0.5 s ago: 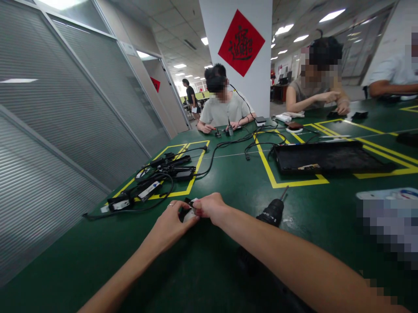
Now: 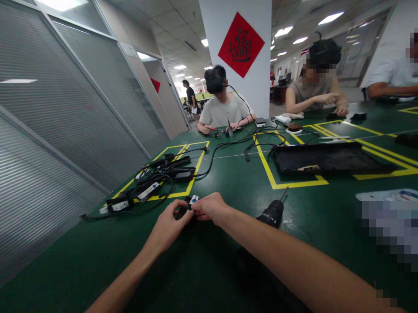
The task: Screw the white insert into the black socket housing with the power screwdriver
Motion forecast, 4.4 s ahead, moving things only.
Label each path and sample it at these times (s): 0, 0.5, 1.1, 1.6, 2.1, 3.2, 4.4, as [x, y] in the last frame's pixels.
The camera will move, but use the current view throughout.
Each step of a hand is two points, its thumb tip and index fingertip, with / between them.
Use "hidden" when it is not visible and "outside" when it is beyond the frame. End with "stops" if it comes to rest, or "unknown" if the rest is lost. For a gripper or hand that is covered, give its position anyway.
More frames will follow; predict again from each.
white socket insert: [192, 205] [192, 208] [230, 186] [230, 185] [231, 185] [231, 186] [242, 188]
black socket housing: hidden hidden [229, 194] [229, 192] [230, 192] [231, 192] [239, 187]
left hand: [193, 210]/[190, 206] [193, 204]/[193, 205] [230, 178]/[230, 182] [231, 177]/[233, 181] [231, 178]/[232, 183] [231, 179]/[231, 184] [243, 193]/[243, 181]
right hand: [193, 206]/[193, 206] [193, 204]/[194, 204] [231, 182]/[232, 182] [233, 180]/[234, 182] [234, 180]/[234, 182] [235, 180]/[235, 182] [254, 221]/[262, 209]

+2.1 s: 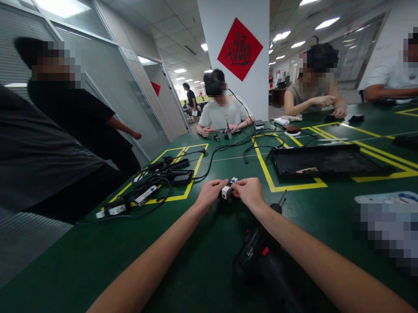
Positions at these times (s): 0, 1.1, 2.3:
white socket insert: [229, 189] [229, 190] [239, 192]
black socket housing: [226, 197] [227, 197] [237, 191]
left hand: [228, 182]/[229, 187] [229, 183]/[228, 187] [240, 197]/[241, 184]
right hand: [231, 184]/[232, 185] [232, 184]/[232, 185] [251, 226]/[259, 213]

